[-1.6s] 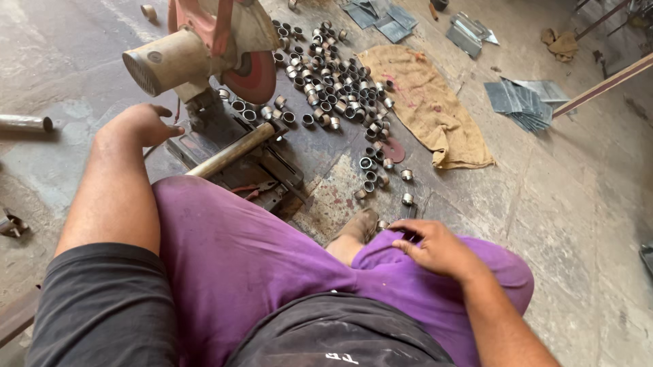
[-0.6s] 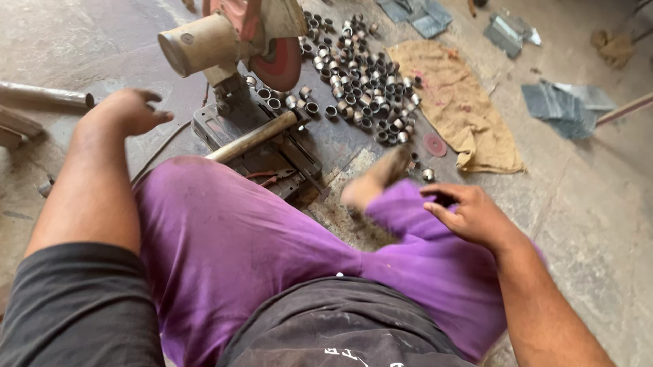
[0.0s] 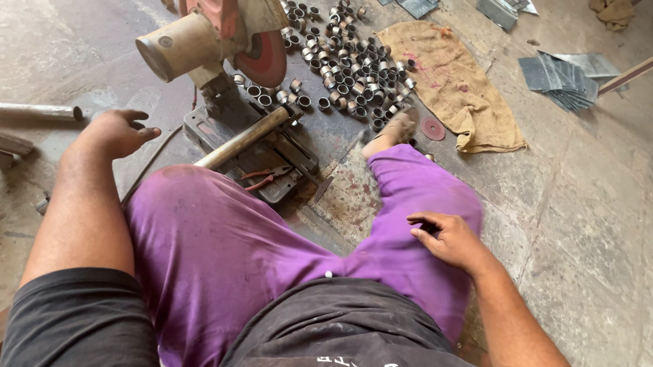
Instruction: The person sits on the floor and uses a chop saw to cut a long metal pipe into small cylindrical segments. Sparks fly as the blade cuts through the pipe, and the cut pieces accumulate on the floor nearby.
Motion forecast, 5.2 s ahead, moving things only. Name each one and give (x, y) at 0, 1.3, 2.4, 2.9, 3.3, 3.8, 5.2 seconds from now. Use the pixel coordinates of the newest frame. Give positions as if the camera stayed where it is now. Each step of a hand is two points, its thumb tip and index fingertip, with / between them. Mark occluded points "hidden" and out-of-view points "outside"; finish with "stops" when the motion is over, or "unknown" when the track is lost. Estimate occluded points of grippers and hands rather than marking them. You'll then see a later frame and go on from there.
red chop saw: (225, 46) (225, 46) (225, 46) (225, 46) (225, 46) (218, 65) (244, 83)
shiny metal pipe: (240, 140) (233, 154) (235, 143) (237, 148) (238, 148) (237, 151) (235, 154)
left hand: (159, 135)/(144, 118) (211, 204)/(194, 183) (211, 187)/(197, 168) (211, 198)/(201, 181) (218, 195)/(207, 183) stops
right hand: (414, 233)/(409, 218) (380, 249)/(378, 237) (396, 249)/(396, 242) (324, 193)/(320, 180) (272, 43)/(269, 30) (220, 7)/(218, 5) (256, 71)/(263, 73)

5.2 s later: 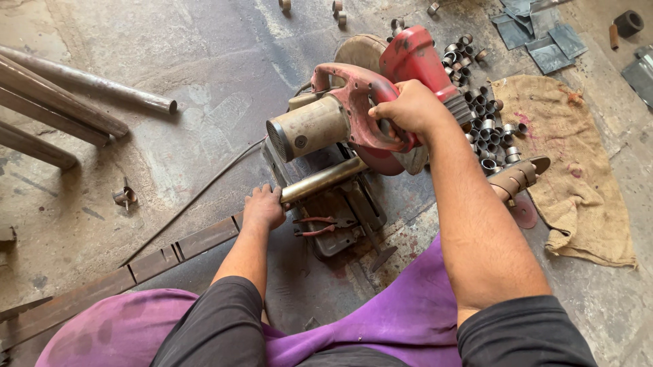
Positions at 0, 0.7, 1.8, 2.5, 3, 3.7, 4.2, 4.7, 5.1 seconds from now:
shiny metal pipe: (316, 182) (314, 182) (308, 182) (308, 182) (308, 182) (305, 183) stops
left hand: (286, 206)/(279, 191) (286, 205)/(278, 189) (279, 201)/(279, 191) (280, 200)/(280, 188) (280, 193)/(281, 186) (285, 198)/(279, 189) (280, 201)/(279, 190) stops
right hand: (374, 113)/(380, 117) (373, 120)/(379, 117) (372, 122)/(381, 115) (375, 124)/(381, 120) (376, 127)/(382, 123) (377, 133)/(383, 128) (378, 139)/(382, 130) stops

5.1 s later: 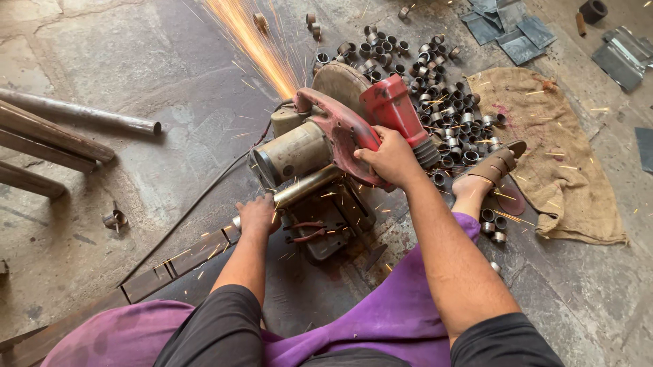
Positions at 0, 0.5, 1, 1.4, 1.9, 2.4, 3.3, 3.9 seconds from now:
red chop saw: (338, 140) (338, 141) (340, 141) (340, 141) (341, 144) (340, 144) (332, 109) (327, 108)
shiny metal pipe: (291, 195) (290, 194) (291, 193) (291, 193) (291, 195) (290, 197) (304, 188) (297, 187)
left hand: (269, 215)/(269, 202) (269, 213)/(268, 202) (271, 212)/(270, 201) (278, 212)/(270, 200) (283, 216)/(269, 198) (283, 218)/(270, 198) (272, 219)/(268, 200) (261, 216)/(257, 195)
right hand: (357, 154)/(360, 139) (359, 159)/(361, 141) (364, 165)/(363, 146) (364, 167)/(365, 147) (367, 172)/(368, 151) (368, 174)/(367, 153) (348, 84)/(347, 81) (341, 83)/(342, 83)

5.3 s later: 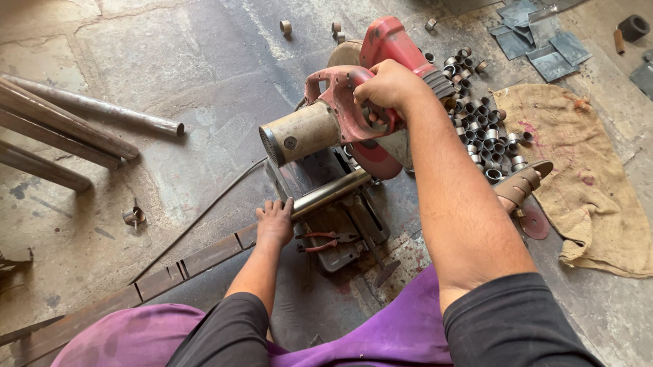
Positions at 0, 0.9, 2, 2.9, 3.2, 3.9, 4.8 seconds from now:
red chop saw: (346, 122) (352, 133) (355, 138) (357, 139) stops
left hand: (283, 224)/(290, 198) (293, 218)/(287, 201) (294, 216)/(285, 199) (292, 217)/(287, 203) stops
right hand: (360, 101)/(358, 98) (370, 124)/(369, 118) (374, 135)/(373, 128) (375, 137)/(374, 129) (376, 139)/(374, 129) (378, 143)/(375, 128) (379, 153)/(377, 136)

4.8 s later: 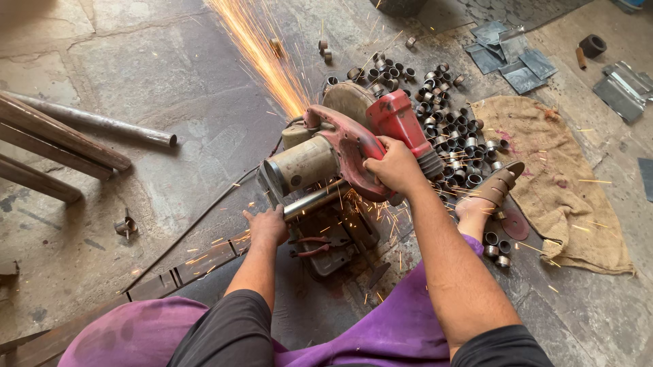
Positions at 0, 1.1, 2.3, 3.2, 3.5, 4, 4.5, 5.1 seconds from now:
red chop saw: (346, 153) (347, 155) (347, 159) (347, 159) (348, 160) (344, 152) (337, 130) (334, 134)
right hand: (367, 163)/(365, 145) (370, 172)/(368, 153) (369, 183)/(370, 161) (370, 185)/(371, 162) (372, 188)/(374, 166) (364, 159)/(362, 143) (350, 113)/(347, 108) (348, 120)/(343, 114)

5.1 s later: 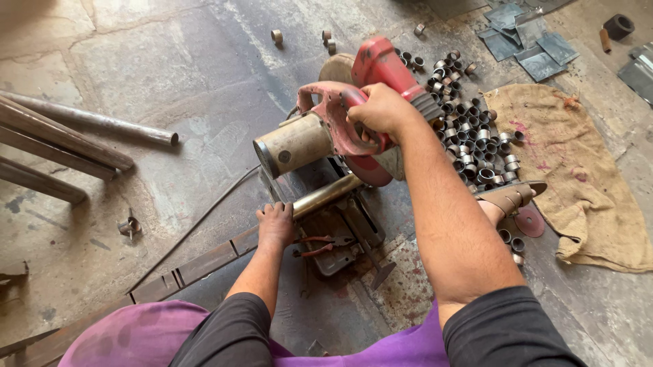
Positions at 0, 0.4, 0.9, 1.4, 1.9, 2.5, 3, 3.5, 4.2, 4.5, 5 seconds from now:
red chop saw: (338, 133) (342, 139) (344, 142) (346, 143) (347, 142) (346, 143) (347, 143) (349, 146) (350, 148) stops
left hand: (289, 225)/(288, 207) (287, 223)/(288, 207) (289, 222)/(289, 207) (289, 221)/(290, 206) (289, 220)/(290, 206) (290, 217)/(291, 203) (290, 217)/(291, 203) (291, 214)/(293, 203) (290, 217)/(292, 203) (290, 208)/(293, 200) (292, 216)/(294, 200)
right hand: (351, 118)/(346, 112) (358, 134)/(355, 125) (360, 138)/(359, 131) (361, 139)/(359, 130) (362, 140)/(361, 132) (361, 142)/(360, 128) (362, 145)/(360, 128) (363, 150)/(364, 130) (366, 158)/(368, 137) (367, 162)/(369, 142) (368, 166)/(370, 147)

